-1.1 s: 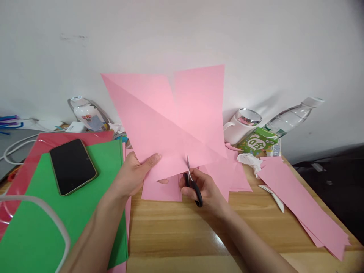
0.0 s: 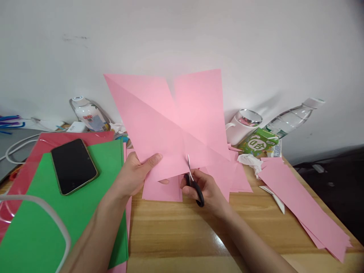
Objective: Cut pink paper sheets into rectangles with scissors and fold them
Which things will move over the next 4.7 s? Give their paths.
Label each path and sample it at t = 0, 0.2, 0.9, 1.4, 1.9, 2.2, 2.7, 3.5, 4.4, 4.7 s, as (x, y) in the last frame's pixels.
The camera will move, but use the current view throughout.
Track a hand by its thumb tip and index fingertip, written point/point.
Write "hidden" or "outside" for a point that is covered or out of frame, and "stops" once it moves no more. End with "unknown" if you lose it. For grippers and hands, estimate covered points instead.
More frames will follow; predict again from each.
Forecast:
pink paper with diagonal crease: (172, 124) (172, 123) (171, 124) (176, 129) (175, 128) (175, 128) (179, 131) stops
left hand: (164, 157)/(167, 155) (165, 156)/(167, 153) (165, 156)/(167, 154) (169, 158)/(170, 152) (168, 157)/(169, 155) (168, 159)/(169, 157) (173, 160)/(172, 152) (171, 160)/(169, 152) (171, 160)/(168, 149) (173, 159)/(167, 145)

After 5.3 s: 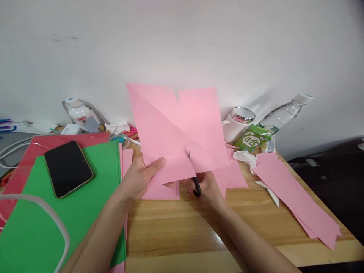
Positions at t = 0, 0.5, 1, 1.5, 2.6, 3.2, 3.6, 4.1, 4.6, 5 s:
pink paper with diagonal crease: (176, 133) (176, 133) (163, 136) (164, 136) stops
left hand: (172, 161)/(168, 149) (172, 162)/(168, 151) (170, 162)/(169, 151) (171, 162)/(170, 154) (171, 162)/(170, 150) (171, 163)/(168, 149) (172, 163)/(168, 149) (172, 163)/(170, 151) (173, 163)/(175, 156) (173, 163)/(176, 159)
right hand: (179, 180)/(191, 186) (180, 180)/(191, 188) (181, 178)/(188, 183) (184, 178)/(184, 169) (185, 180)/(191, 183) (189, 181)/(195, 186) (189, 179)/(190, 180) (190, 181)/(190, 176) unknown

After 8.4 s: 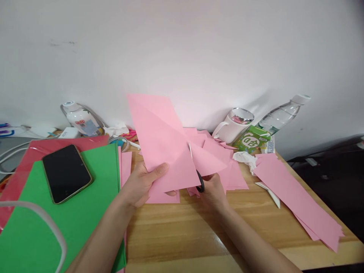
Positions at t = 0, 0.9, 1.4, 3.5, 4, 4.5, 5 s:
black-handled scissors: (197, 171) (197, 170) (196, 171) (224, 156) (291, 150) (188, 162) (246, 162)
pink paper with diagonal crease: (163, 143) (163, 143) (165, 143) (165, 178) (143, 153) (83, 131) (157, 168)
pink paper rectangle: hidden hidden hidden (219, 195) (244, 155) (166, 176) (161, 215)
left hand: (172, 166)/(175, 162) (171, 165)/(174, 161) (171, 166)/(174, 160) (160, 182)/(162, 159) (153, 159)/(158, 154) (131, 155)/(134, 145) (158, 166)/(146, 143)
right hand: (189, 178)/(193, 182) (190, 178)/(196, 184) (189, 178)/(196, 182) (220, 150)/(205, 150) (245, 154)/(256, 131) (180, 165)/(182, 160) (233, 165)/(235, 159)

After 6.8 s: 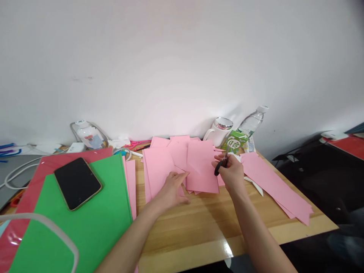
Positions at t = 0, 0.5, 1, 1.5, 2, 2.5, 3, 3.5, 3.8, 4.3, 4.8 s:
black-handled scissors: (223, 161) (211, 161) (211, 158) (185, 169) (186, 167) (193, 161) (215, 150) (224, 150) (223, 150) (221, 148) (209, 158)
pink paper square with crossing creases: (202, 166) (194, 170) (192, 168) (178, 178) (179, 177) (177, 174) (180, 159) (185, 152) (184, 156) (180, 155) (158, 134)
left hand: (191, 205)/(190, 173) (190, 193)/(187, 167) (176, 170)/(180, 160) (180, 174)/(180, 161) (182, 175)/(179, 161) (181, 183)/(179, 156) (167, 164)/(166, 162) (160, 160)/(158, 166) (161, 159)/(163, 157) (161, 161)/(162, 164) (147, 151)/(145, 153)
right hand: (213, 163)/(217, 157) (203, 164)/(205, 159) (201, 156)/(207, 155) (180, 168)/(180, 168) (178, 170)/(180, 172) (180, 164)/(185, 162) (201, 147)/(208, 146) (211, 146)/(219, 147) (209, 147)/(218, 148) (207, 150)/(215, 149) (201, 164)/(197, 157)

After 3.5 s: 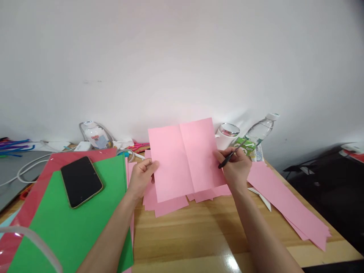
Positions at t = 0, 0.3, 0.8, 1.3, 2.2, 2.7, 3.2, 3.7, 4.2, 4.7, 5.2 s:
black-handled scissors: (229, 158) (227, 158) (226, 156) (212, 165) (188, 186) stops
pink paper square with crossing creases: (187, 159) (184, 162) (180, 161) (160, 138) (164, 140) (168, 140) stops
left hand: (161, 164)/(159, 170) (162, 163)/(164, 161) (162, 165)/(163, 168) (149, 155)/(147, 156) (149, 157)/(149, 162) (151, 158)/(150, 164) (152, 159)/(150, 167) stops
right hand: (214, 153)/(223, 154) (213, 154)/(222, 155) (210, 156)/(219, 156) (203, 171)/(200, 163) (182, 194)/(178, 185) stops

